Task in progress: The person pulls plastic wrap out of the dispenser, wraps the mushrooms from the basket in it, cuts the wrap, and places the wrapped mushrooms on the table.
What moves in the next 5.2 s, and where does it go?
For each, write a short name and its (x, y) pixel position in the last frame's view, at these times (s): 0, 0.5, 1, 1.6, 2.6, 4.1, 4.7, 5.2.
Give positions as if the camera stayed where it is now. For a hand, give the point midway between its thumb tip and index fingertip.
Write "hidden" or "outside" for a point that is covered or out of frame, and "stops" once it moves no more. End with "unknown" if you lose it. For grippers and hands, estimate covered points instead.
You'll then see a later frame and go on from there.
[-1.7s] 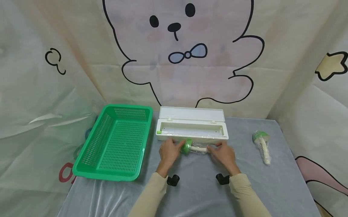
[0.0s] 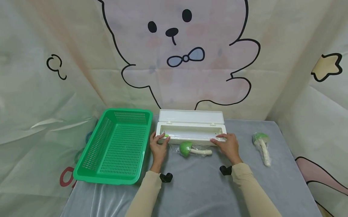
small green cutter slider: (165, 137) (167, 136) (167, 135) (168, 136) (168, 136) (174, 136) stops

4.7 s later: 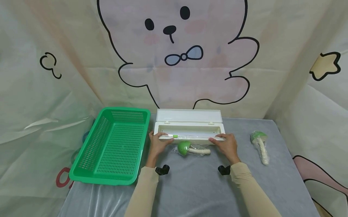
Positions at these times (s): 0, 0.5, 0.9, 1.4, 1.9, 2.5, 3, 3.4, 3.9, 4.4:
small green cutter slider: (175, 136) (175, 136) (175, 136) (175, 136) (180, 136) (184, 136) (185, 137) (186, 136) (189, 136) (189, 136)
left hand: (173, 139) (171, 138) (171, 138) (171, 137) (171, 137) (164, 133) stops
right hand: (216, 140) (216, 137) (190, 136) (177, 136) (183, 137) (187, 137) (187, 135) (188, 136) (189, 137) (192, 137)

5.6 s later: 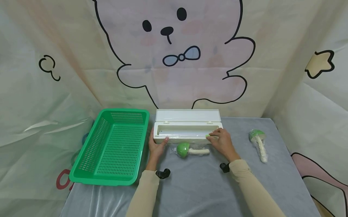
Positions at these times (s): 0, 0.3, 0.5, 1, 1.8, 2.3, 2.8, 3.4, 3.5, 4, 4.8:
small green cutter slider: (208, 136) (207, 136) (209, 136) (222, 136) stops
left hand: (162, 133) (162, 133) (162, 133) (162, 133) (172, 144) (185, 149) (187, 144) (183, 148) (185, 146) (184, 145) (188, 140)
right hand: (211, 137) (210, 138) (211, 138) (225, 138) (206, 151) (207, 153) (199, 150) (192, 152) (193, 154) (192, 155) (195, 147)

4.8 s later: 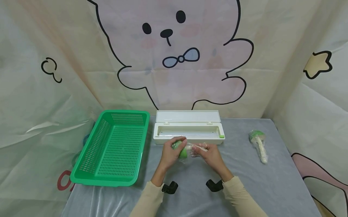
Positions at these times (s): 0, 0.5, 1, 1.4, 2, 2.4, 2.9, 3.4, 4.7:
left hand: (188, 141) (187, 140) (187, 144) (190, 142) (189, 142) (188, 141) (187, 138) (184, 138) (149, 133)
right hand: (194, 148) (194, 149) (191, 152) (194, 149) (194, 151) (194, 152) (194, 151) (191, 153) (199, 155)

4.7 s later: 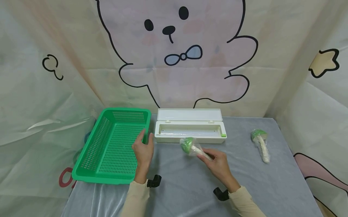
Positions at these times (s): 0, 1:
green-capped mushroom in plastic wrap: (194, 149) (214, 147)
right hand: (201, 154) (222, 153)

